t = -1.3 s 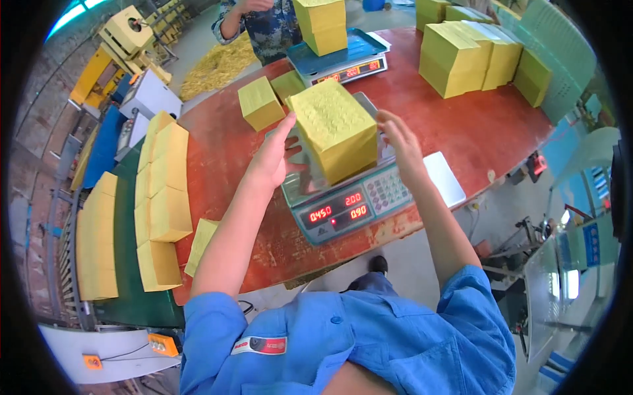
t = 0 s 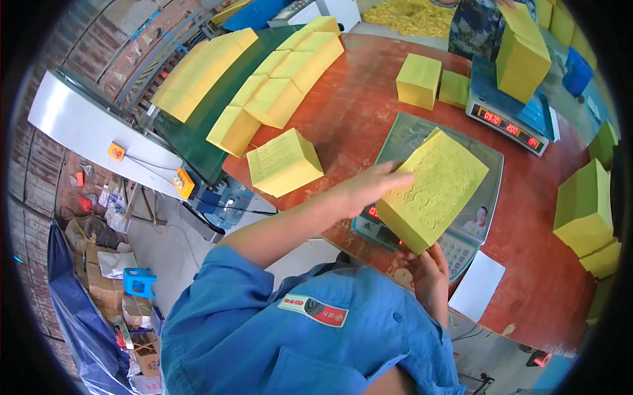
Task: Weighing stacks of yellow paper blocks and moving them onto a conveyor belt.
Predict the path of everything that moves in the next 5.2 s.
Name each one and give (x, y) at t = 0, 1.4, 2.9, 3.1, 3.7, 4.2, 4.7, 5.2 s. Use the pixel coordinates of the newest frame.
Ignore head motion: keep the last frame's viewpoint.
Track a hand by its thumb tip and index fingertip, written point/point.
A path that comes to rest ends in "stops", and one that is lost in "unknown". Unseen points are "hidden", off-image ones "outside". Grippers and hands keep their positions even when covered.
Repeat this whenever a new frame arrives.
yellow paper stack: (432, 191) (486, 225) (545, 304) (543, 295) (534, 290) (532, 295) stops
yellow paper stack: (284, 163) (284, 163) (284, 163) (284, 163) (284, 163) (292, 165) (300, 206) (313, 197)
left hand: (414, 176)/(421, 169) (489, 209)/(487, 206) (534, 294)/(537, 299) (536, 289)/(540, 299) (419, 258)/(415, 274) (292, 150)/(290, 132) (285, 208)/(288, 178) (276, 186)/(294, 183)
right hand: (424, 252)/(420, 233) (490, 266)/(485, 258) (550, 340)/(555, 325) (544, 316)/(551, 308) (533, 313)/(545, 300) (316, 265)/(315, 258) (298, 248)/(301, 226) (330, 222)/(330, 209)

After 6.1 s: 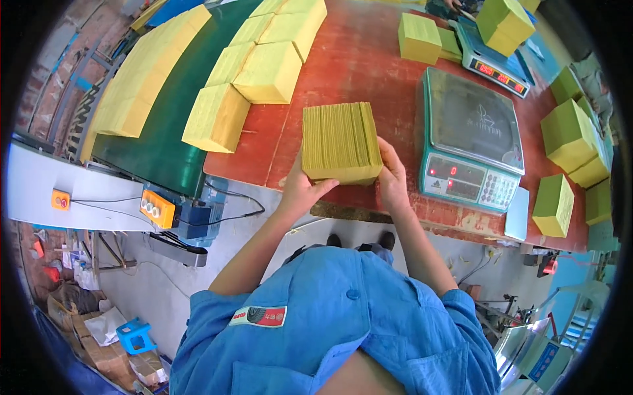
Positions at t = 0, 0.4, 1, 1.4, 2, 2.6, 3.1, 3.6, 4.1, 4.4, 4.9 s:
yellow paper stack: (340, 142) (350, 126) (472, 100) (470, 102) (475, 105) stops
yellow paper stack: (269, 72) (269, 72) (269, 72) (269, 72) (280, 76) (348, 188) (343, 204) (364, 184) (503, 67) (495, 68) (499, 72)
left hand: (335, 184)/(322, 153) (350, 167)/(346, 152) (448, 82)/(462, 96) (370, 123)/(368, 127) (289, 70)/(266, 59) (310, 215)/(318, 186) (303, 216)/(308, 198) (320, 205)/(329, 176) (491, 25)/(480, 46) (483, 33)/(466, 44) (479, 31)/(464, 53)
right hand: (374, 166)/(370, 138) (406, 160)/(408, 128) (498, 92)/(497, 89) (505, 109)/(503, 94) (355, 197)/(351, 191) (347, 167)/(355, 155) (355, 190)/(366, 181) (425, 179)/(404, 167) (517, 70)/(502, 69) (508, 75)/(496, 78) (506, 77)/(494, 79)

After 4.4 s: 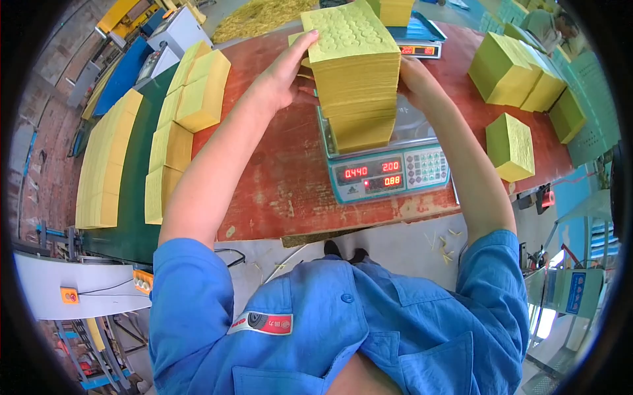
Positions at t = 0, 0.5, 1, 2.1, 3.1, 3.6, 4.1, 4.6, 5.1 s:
left hand: (320, 33)/(326, 47) (317, 33)/(328, 56) (309, 50)/(339, 51) (252, 208)/(238, 196) (341, 183)/(347, 177) (517, 170)/(519, 163) (509, 164)/(511, 159) (514, 163)/(517, 158) (515, 163)/(518, 161)
right hand: (384, 51)/(375, 61) (384, 54)/(374, 63) (387, 50)/(363, 63) (411, 214)/(405, 217) (407, 215)/(402, 220) (432, 224)/(424, 223) (482, 222)/(473, 223) (500, 213)/(492, 212) (499, 211)/(490, 213)

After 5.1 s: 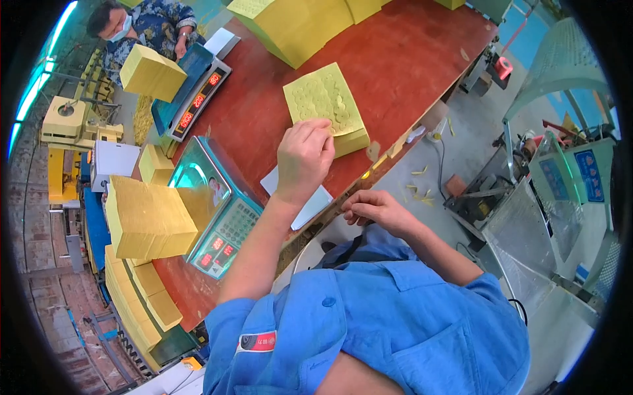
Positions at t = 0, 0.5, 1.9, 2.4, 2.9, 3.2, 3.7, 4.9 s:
yellow paper stack: (172, 224) (172, 224) (172, 224) (172, 224) (172, 224) (172, 224) (172, 224) (191, 236)
yellow paper stack: (132, 216) (132, 216) (132, 216) (132, 216) (132, 216) (132, 216) (132, 216) (140, 231)
thin bunch of yellow paper sheets: (322, 101) (340, 169) (126, 193) (127, 196) (124, 196) (122, 195) (119, 195) (129, 226)
left hand: (328, 141)/(328, 137) (315, 193)/(311, 184) (113, 218)/(120, 225) (117, 224)/(123, 233) (199, 291)/(205, 297) (199, 296)/(206, 301) (182, 283)/(189, 284) (126, 227)/(144, 215)
right hand: (353, 205)/(347, 211) (370, 191)/(358, 180) (126, 194)/(122, 177) (127, 194)/(124, 181) (215, 208)/(208, 204) (228, 218)/(221, 215) (222, 212)/(217, 209) (227, 246)/(227, 247)

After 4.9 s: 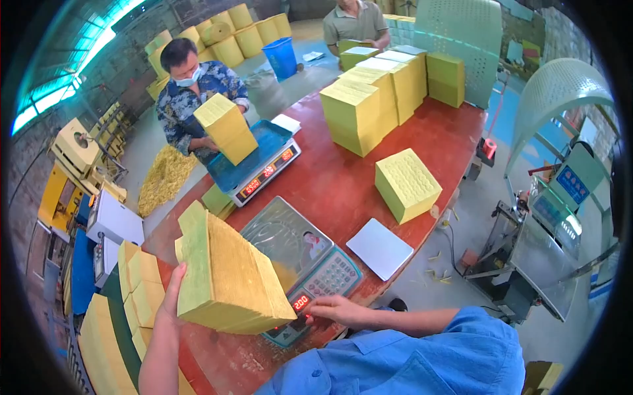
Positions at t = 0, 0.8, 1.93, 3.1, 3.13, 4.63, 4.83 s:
yellow paper stack: (263, 294) (419, 157) (457, 117) hidden hidden hidden hidden
yellow paper stack: (210, 272) (367, 131) (442, 93) hidden hidden hidden hidden
thin bunch of yellow paper sheets: (194, 262) (303, 115) (437, 88) hidden hidden hidden hidden
yellow paper stack: (148, 301) (148, 301) (148, 301) (148, 301) (148, 301) (194, 327) (225, 362)
left hand: (181, 264)/(203, 262) (281, 149)/(293, 145) (432, 115)/(438, 89) (421, 153)/(415, 126) (405, 164)/(396, 137) (205, 326)/(180, 308) (246, 369)/(214, 345)
right hand: (307, 306)/(300, 311) (423, 163)/(403, 167) (439, 152)/(439, 147) (441, 131)/(436, 131) (437, 130)/(432, 132) (282, 378)/(273, 376) (299, 392)/(290, 389)

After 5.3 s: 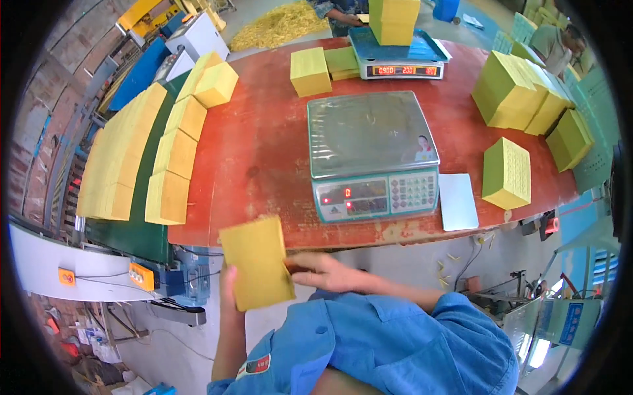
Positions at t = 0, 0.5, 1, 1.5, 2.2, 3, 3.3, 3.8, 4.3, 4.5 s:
yellow paper stack: (257, 263) (366, 108) (356, 119) stops
yellow paper stack: (216, 84) (216, 84) (216, 84) (226, 85) (245, 187) (245, 243) (249, 251) (302, 91) (352, 71) (352, 74)
left hand: (234, 267)/(243, 247) (329, 111)/(349, 99) (234, 146)/(233, 142) (226, 67)/(217, 67) (251, 208)/(268, 173) (228, 265)/(236, 250) (225, 267)/(236, 253) (240, 98)/(263, 83) (327, 49)/(333, 63) (329, 53)/(330, 65)
right hand: (296, 281)/(285, 266) (379, 96)/(376, 87) (307, 155)/(293, 135) (265, 227)/(262, 212) (269, 206)/(261, 192) (255, 247)/(259, 221) (271, 236)/(278, 218) (361, 88)/(349, 94) (392, 79)/(377, 82) (390, 84)/(375, 86)

